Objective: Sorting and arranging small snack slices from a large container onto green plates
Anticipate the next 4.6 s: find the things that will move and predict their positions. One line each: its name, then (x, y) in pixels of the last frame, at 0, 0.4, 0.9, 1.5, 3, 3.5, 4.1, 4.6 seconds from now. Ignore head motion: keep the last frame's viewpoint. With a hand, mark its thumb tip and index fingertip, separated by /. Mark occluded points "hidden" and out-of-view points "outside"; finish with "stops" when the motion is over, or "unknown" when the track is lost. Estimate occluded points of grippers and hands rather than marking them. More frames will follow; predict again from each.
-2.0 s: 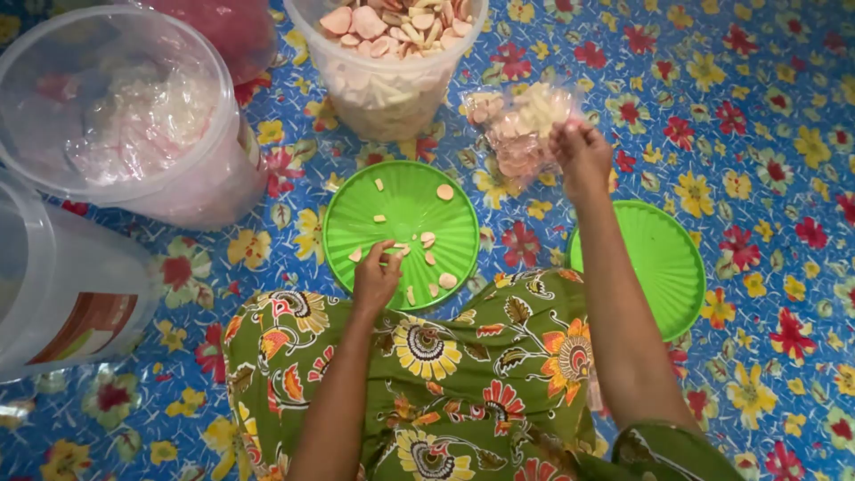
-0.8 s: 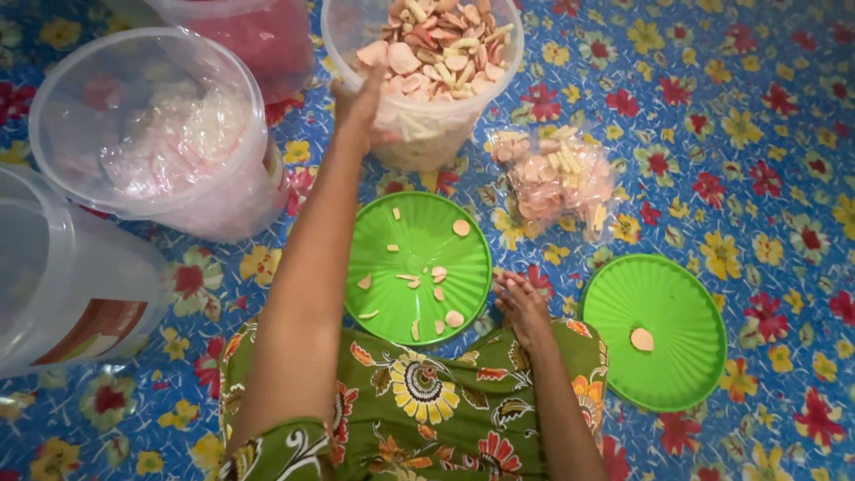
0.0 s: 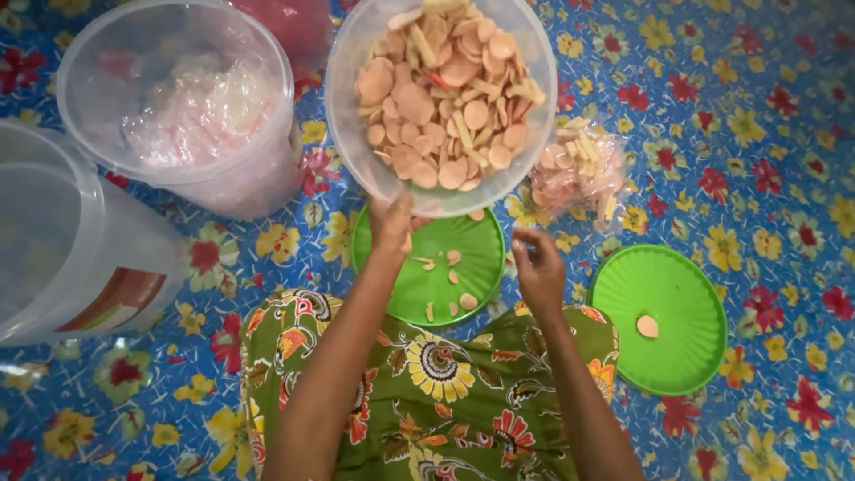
clear tub of snack slices: (441, 102) (444, 106) (455, 112) (448, 113) (445, 117) (456, 122) (439, 114) (454, 117)
left hand: (409, 194)/(385, 178) (411, 203)/(382, 184) (407, 199)/(391, 179) (399, 186)/(378, 160) (412, 197)/(393, 176) (404, 209)/(391, 189) (404, 199)/(390, 178) (412, 195)/(396, 176)
right hand: (512, 243)/(514, 232) (459, 158)/(494, 83) (460, 172)/(471, 121) (444, 185)/(461, 151) (435, 193)/(455, 151) (418, 191)/(426, 157) (445, 203)/(456, 164) (441, 194)/(458, 143)

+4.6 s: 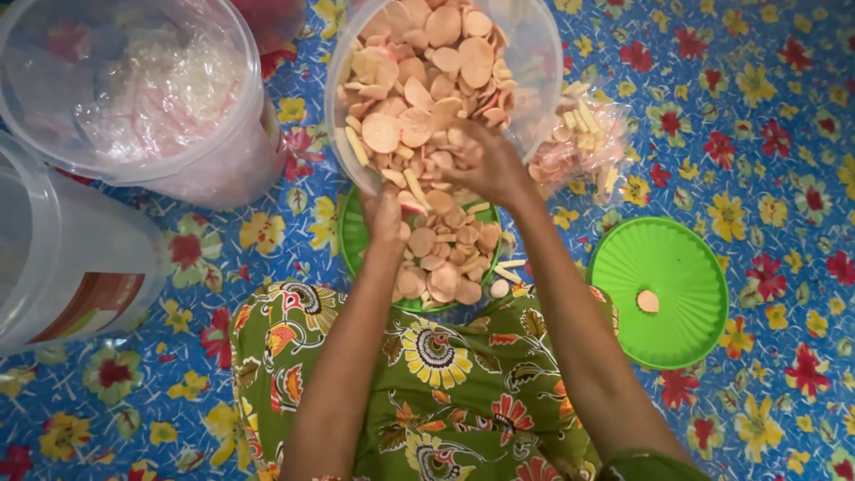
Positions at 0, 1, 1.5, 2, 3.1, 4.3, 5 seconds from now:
clear tub of snack slices: (442, 94) (431, 90) (410, 60) (383, 54) (383, 105) stops
heap of pink snack slices and yellow sticks: (444, 254) (432, 263) (433, 249) (433, 249) (433, 249) (434, 230) (428, 223)
left hand: (400, 184)/(382, 162) (382, 159)/(370, 147) (408, 107)/(355, 79) (381, 26)/(365, 47) (326, 217)/(318, 201) (432, 258)/(429, 229) (475, 286)/(477, 285)
right hand: (430, 184)/(447, 126) (439, 239)/(440, 226) (463, 271)/(457, 254) (478, 267)/(472, 259) (531, 261)/(545, 249) (518, 273)/(522, 255) (507, 280)/(512, 262)

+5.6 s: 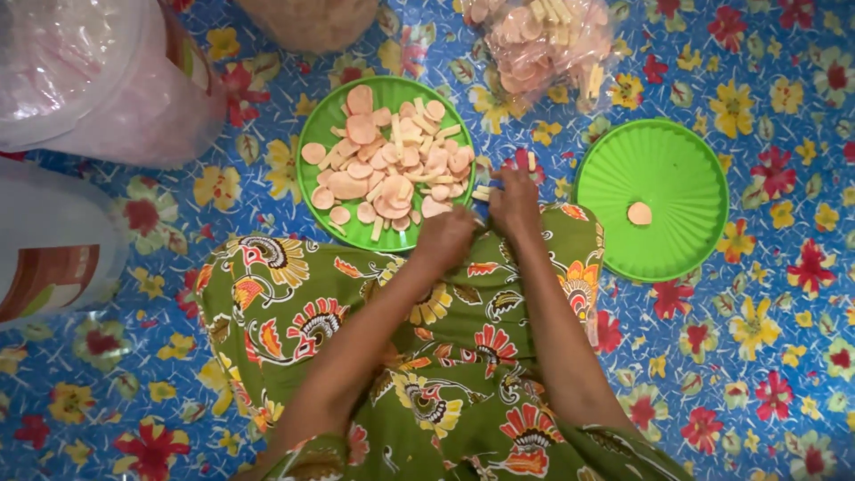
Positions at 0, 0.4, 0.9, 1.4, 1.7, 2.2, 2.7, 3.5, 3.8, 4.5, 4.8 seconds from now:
left hand: (469, 234)/(467, 230) (399, 218)/(392, 202) (401, 226)/(402, 215) (425, 211)/(416, 194) (428, 214)/(427, 207) (434, 212)/(437, 213) (446, 209)/(452, 204) (422, 224)/(426, 212) (386, 203)/(388, 201) (298, 205)/(284, 192) (339, 215)/(335, 200)
right hand: (495, 194)/(492, 180) (452, 200)/(463, 183) (451, 198)/(457, 190) (446, 206)/(445, 196) (450, 212)/(445, 204) (453, 203)/(450, 196) (465, 197)/(459, 190) (456, 210)/(449, 202) (478, 197)/(461, 188) (425, 241)/(432, 215) (425, 240)/(432, 213)

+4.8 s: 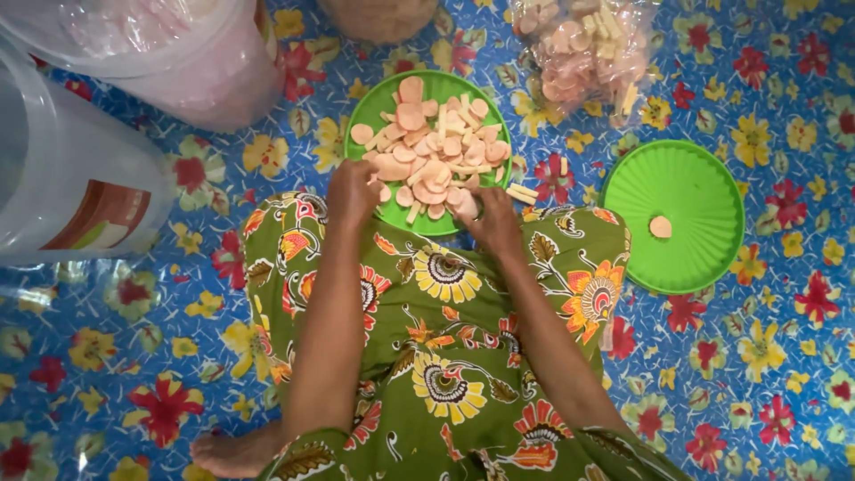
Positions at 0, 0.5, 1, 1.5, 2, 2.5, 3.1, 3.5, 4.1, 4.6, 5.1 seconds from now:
left hand: (379, 187)/(377, 171) (404, 172)/(390, 152) (411, 174)/(414, 163) (378, 169)/(377, 154) (384, 188)/(383, 187) (393, 174)/(389, 173) (451, 192)/(444, 175) (449, 192)/(448, 187) (449, 195)/(450, 189) (456, 190)/(452, 186) (445, 185)/(445, 184)
right hand: (460, 219)/(470, 193) (460, 219)/(471, 195) (457, 220)/(468, 196) (458, 223)/(468, 196) (459, 219)/(468, 194) (475, 202)/(476, 196) (479, 195)/(475, 196) (461, 205)/(465, 201) (459, 211)/(462, 208) (460, 213)/(461, 207) (470, 197)/(465, 194)

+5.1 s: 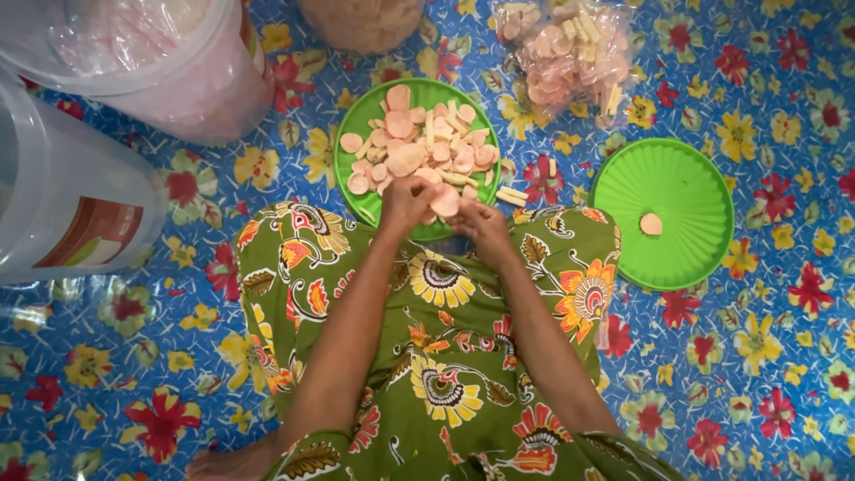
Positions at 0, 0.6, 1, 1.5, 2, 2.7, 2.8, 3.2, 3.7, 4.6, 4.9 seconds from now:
small round pink snack slice: hidden hidden hidden hidden hidden hidden hidden hidden (631, 213) (646, 230) (646, 230)
left hand: (438, 194)/(438, 193) (410, 158)/(429, 162) (436, 184)/(437, 163) (430, 182)/(451, 169) (435, 175)/(444, 176) (407, 150)/(414, 148) (407, 151)/(413, 149) (441, 153)/(440, 140) (437, 176)/(440, 168) (419, 183)/(424, 164) (403, 167)/(417, 171)
right hand: (462, 205)/(457, 202) (509, 184)/(469, 183) (475, 203)/(476, 179) (447, 206)/(447, 176) (489, 130)/(485, 114) (467, 111)/(472, 99) (476, 110)/(481, 103) (497, 140)/(502, 144) (630, 216)/(644, 217) (624, 205)/(622, 189) (561, 186)/(542, 175)

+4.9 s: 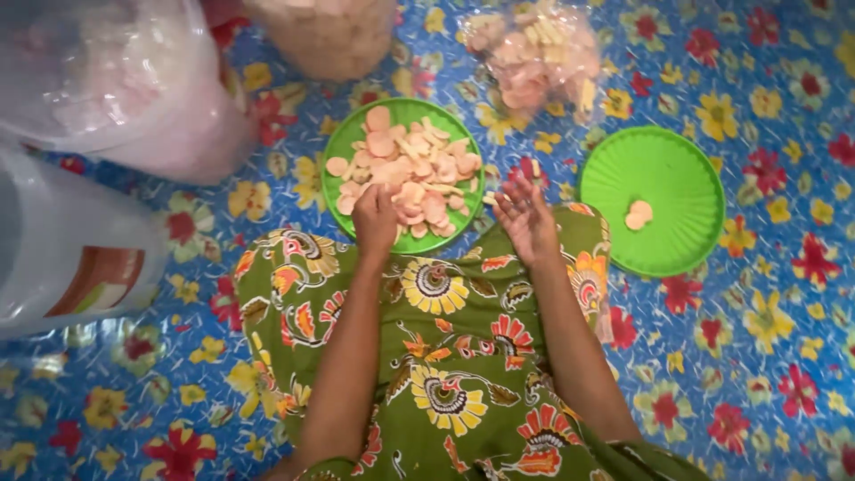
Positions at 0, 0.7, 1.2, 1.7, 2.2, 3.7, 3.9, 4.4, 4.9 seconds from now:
bunch of empty clear plastic bags: hidden hidden hidden (154, 73) (67, 23) (299, 189) stops
large round pink snack slice: hidden hidden hidden hidden hidden outside outside (438, 191) (459, 223)
left hand: (382, 186)/(397, 188) (153, 78)/(149, 57) (199, 65)/(135, 7) (182, 73)/(150, 58) outside outside outside (417, 195)/(416, 194) (421, 212)/(431, 215)
right hand: (538, 187)/(519, 178) (511, 187)/(494, 176) (505, 174)/(487, 168) (504, 175)/(488, 168) (506, 176)/(488, 170) (502, 173)/(483, 165) (501, 177)/(482, 167) (489, 194)/(473, 190) (471, 220)/(468, 221)

